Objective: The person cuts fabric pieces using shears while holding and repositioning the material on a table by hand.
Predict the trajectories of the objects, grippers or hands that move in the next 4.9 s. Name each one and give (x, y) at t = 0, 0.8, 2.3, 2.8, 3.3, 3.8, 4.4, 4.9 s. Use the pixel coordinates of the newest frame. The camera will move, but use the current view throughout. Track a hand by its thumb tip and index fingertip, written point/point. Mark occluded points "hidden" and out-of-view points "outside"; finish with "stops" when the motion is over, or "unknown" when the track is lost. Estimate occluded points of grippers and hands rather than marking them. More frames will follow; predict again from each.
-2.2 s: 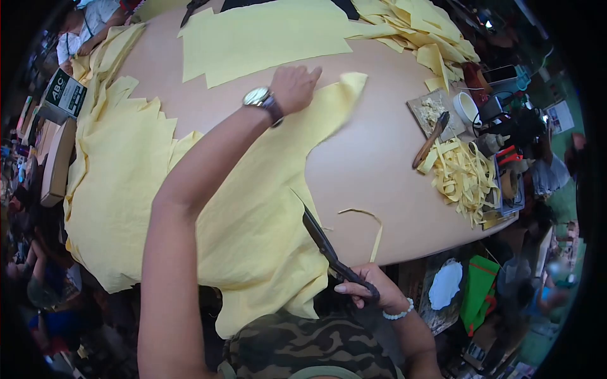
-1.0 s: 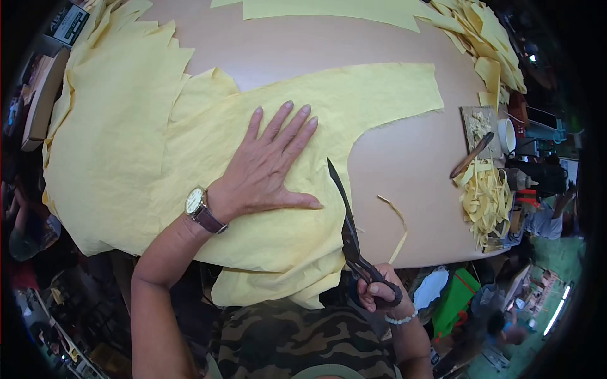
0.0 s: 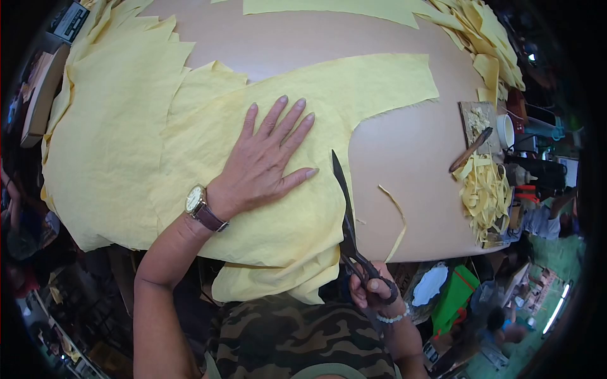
large black shears: (349, 239) (347, 260) (337, 269) (338, 265) (339, 256) (339, 270) (334, 277) (332, 277)
yellow fabric piece with sleeve: (294, 175) (291, 185) (287, 188) (286, 188) (286, 189) (290, 197) (290, 200) (291, 202)
left hand: (309, 168)/(312, 114) (305, 181)/(301, 131) (300, 162)/(310, 119) unknown
right hand: (370, 285)/(356, 286) (348, 281)/(349, 292) (324, 288)/(335, 297) (337, 286)/(331, 292) (337, 271)/(326, 279) (325, 277)/(326, 286) (315, 280)/(321, 291) (312, 281)/(314, 288)

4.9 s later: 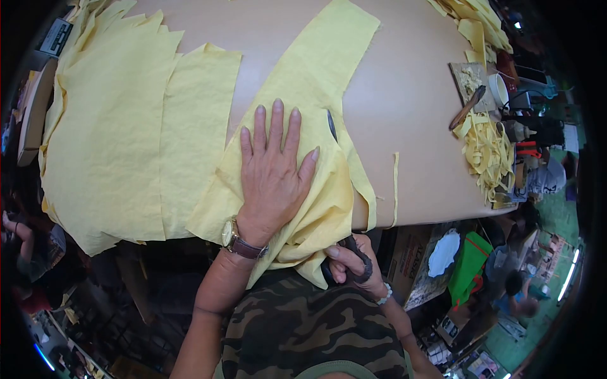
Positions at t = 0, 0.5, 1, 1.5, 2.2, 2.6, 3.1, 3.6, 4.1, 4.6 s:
large black shears: (348, 242) (345, 219) (350, 229) (322, 138) (321, 140) (320, 140) (319, 139) (320, 161) (322, 176) (339, 156)
yellow fabric piece with sleeve: (296, 166) (295, 156) (295, 152) (291, 163) (291, 159) (291, 155) (290, 150) (290, 147) (285, 146) (283, 125)
left hand: (311, 153)/(297, 111) (310, 118)/(313, 71) (302, 129)/(285, 86) (303, 134)/(279, 95) (299, 133)/(283, 96) unknown
right hand: (328, 248)/(330, 256) (335, 247)/(338, 257) (334, 242)/(334, 251) (323, 247)/(320, 252) (319, 236)/(315, 241) (316, 233)/(314, 245) (314, 222)/(310, 232) (311, 212)/(303, 220) (320, 206)/(318, 227) (340, 197)/(346, 215)

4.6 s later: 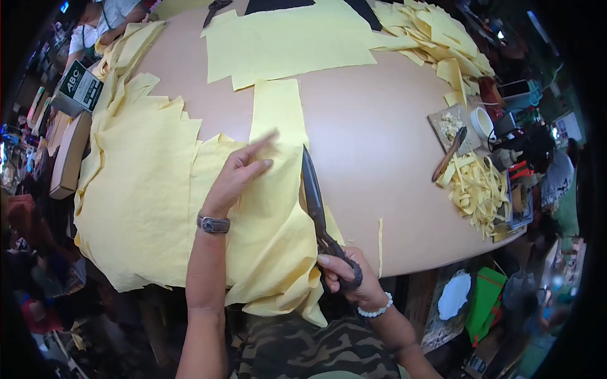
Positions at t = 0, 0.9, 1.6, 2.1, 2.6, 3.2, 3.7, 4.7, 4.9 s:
large black shears: (319, 226) (315, 218) (312, 211) (314, 209) (314, 211) (305, 222) (297, 231) (308, 240) (308, 236)
yellow fabric piece with sleeve: (278, 204) (272, 202) (273, 206) (277, 208) (276, 209) (261, 225) (245, 233) (241, 220) (244, 226)
left hand: (274, 162)/(275, 136) (277, 174)/(256, 131) (279, 181)/(258, 134) (281, 184)/(260, 135) (282, 183)/(261, 134) (252, 167)/(252, 143) (244, 167)/(230, 124) (248, 187)/(209, 125) (251, 197)/(209, 131)
right hand: (321, 256)/(327, 270) (315, 267)/(318, 269) (306, 263)/(311, 261) (306, 263)/(311, 261) (302, 260)/(312, 263) (300, 266)/(309, 269) (301, 284)/(314, 285) (322, 309)/(314, 290) (316, 307)/(309, 283)

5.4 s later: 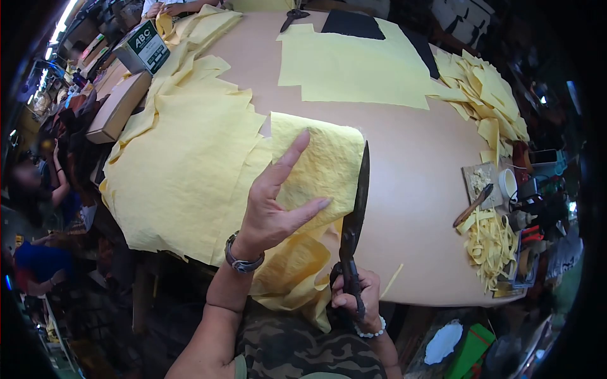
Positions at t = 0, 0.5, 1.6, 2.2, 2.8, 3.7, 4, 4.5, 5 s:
large black shears: (350, 239) (344, 243) (354, 237) (364, 229) (375, 196) (430, 165) stops
yellow fabric piece with sleeve: (305, 217) (306, 219) (318, 201) (327, 205) (308, 203) (279, 250) (281, 255) (348, 237) (309, 192)
long yellow fabric offcut strip: hidden hidden hidden hidden (335, 226) (408, 273) (539, 220) hidden hidden
right hand: (331, 300)/(334, 283) (326, 294)/(335, 293) (334, 292)/(337, 277) (339, 283)/(343, 264) (358, 239)/(367, 244) (425, 258)/(425, 247) (534, 229)/(540, 219) (414, 162)/(400, 126) (541, 112)/(541, 91)

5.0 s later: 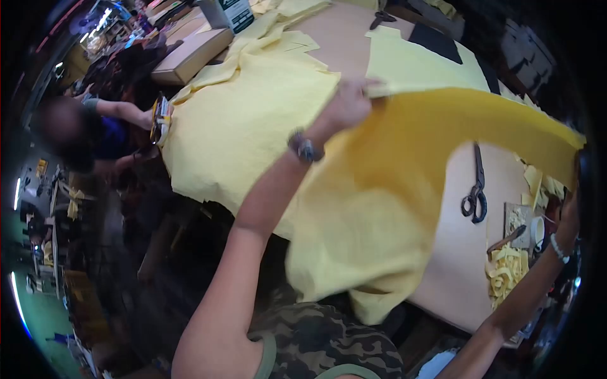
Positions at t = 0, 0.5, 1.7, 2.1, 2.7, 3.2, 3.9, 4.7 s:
large black shears: (477, 185) (477, 185) (447, 290) (435, 281) (432, 279) (428, 286) (429, 294) (427, 285)
yellow fabric piece with sleeve: (389, 180) (342, 142) (360, 175) (359, 176) (362, 176) (375, 179) (403, 201) (396, 203)
left hand: (376, 103)/(390, 93) (270, 111)/(284, 97) (428, 239)/(435, 235) (424, 243)/(434, 240) (425, 243)/(436, 241) (436, 237)/(444, 227) (443, 234)/(449, 235) (436, 236)/(444, 237)

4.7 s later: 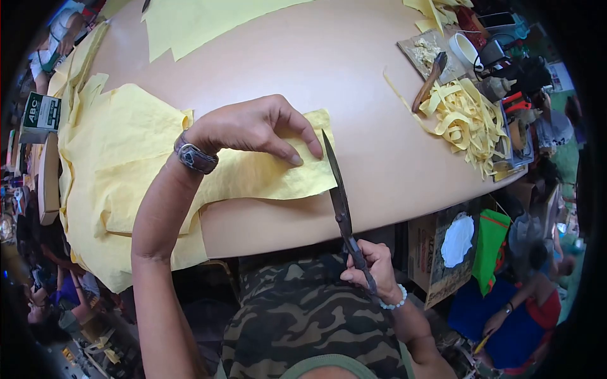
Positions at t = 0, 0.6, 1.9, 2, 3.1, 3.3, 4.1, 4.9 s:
large black shears: (343, 220) (338, 211) (357, 187) (377, 148) (370, 77) (370, 77) (370, 77) (379, 91)
yellow fabric piece with sleeve: (209, 180) (213, 185) (207, 185) (203, 194) (166, 190) (160, 193) (174, 68) (205, 81)
short yellow fabric offcut strip: hidden hidden (335, 153) (335, 153) (420, 72) (426, 74) stops
left hand: (298, 166)/(317, 154) (297, 175)/(316, 164) (280, 172)/(299, 166) (255, 173)/(275, 175) (103, 223)/(94, 227) (114, 216)/(107, 216) (132, 25)/(120, 24) (309, 173)/(288, 114)
right hand: (337, 276)/(355, 267) (329, 275)/(347, 261) (349, 240)/(366, 240) (373, 201)/(390, 204) (410, 80)/(416, 77) (291, 152)/(296, 140) (297, 158)/(300, 144) (378, 123)/(384, 123)

